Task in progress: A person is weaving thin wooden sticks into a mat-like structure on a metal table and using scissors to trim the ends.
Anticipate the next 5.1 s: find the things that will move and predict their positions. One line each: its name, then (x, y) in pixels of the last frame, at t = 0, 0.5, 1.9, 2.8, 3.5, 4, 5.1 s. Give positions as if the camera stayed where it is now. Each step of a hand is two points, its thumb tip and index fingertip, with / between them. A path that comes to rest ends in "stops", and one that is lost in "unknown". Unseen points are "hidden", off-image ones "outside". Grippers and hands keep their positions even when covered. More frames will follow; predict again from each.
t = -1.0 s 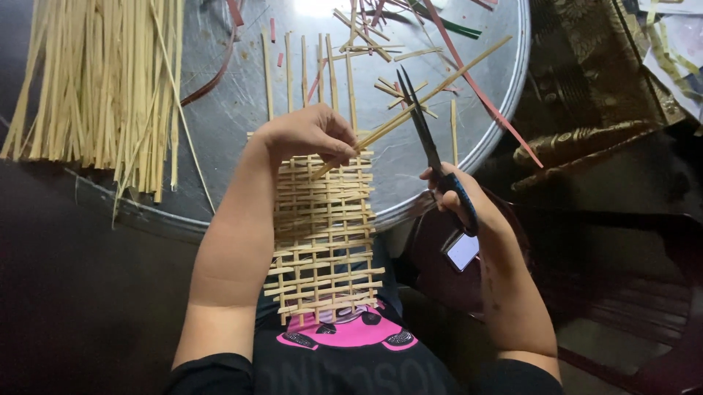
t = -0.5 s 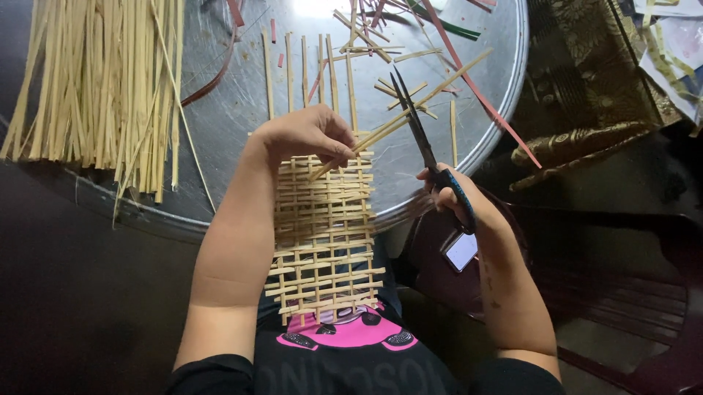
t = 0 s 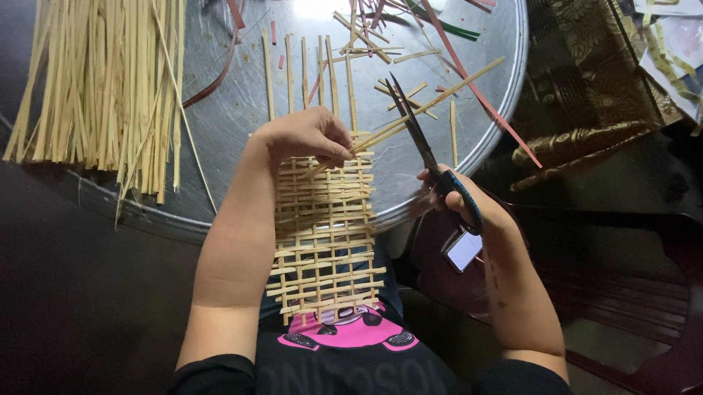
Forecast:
black-handled scissors: (433, 166) (433, 166) (431, 164) (432, 166) (427, 163) (426, 161) (397, 93)
pair of flat wooden sticks: (379, 135) (380, 136) (377, 136) (377, 137) (373, 137) (354, 144) (208, 17)
left hand: (350, 162)/(352, 157) (351, 163)/(354, 160) (351, 160)/(356, 155) (353, 162)/(358, 158) (350, 161)/(351, 159) (344, 155)/(347, 156) (208, 34)/(224, 38)
right hand: (452, 196)/(417, 183) (438, 190)/(426, 192) (452, 195)/(415, 179) (451, 195)/(422, 188) (421, 192)/(419, 196) (417, 189)/(429, 204) (399, 124)/(417, 107)

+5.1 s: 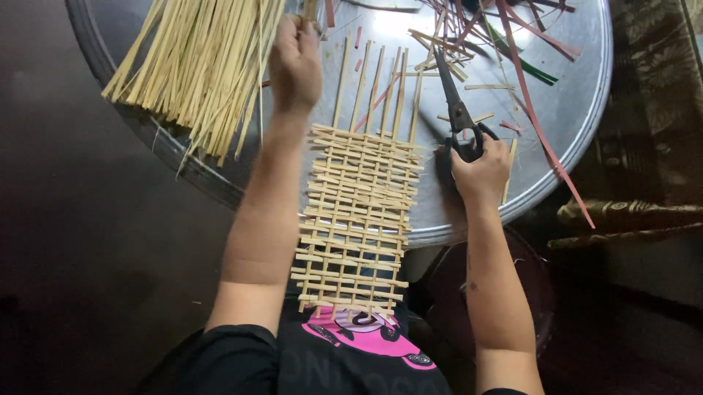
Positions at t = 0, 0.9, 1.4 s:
long thin wooden stick: (261, 66) (276, 30) (357, 50)
left hand: (305, 26)/(317, 32) (278, 43)/(275, 60) (348, 44)/(349, 59)
right hand: (453, 147)/(474, 135) (454, 148)/(476, 133) (526, 316)/(489, 284)

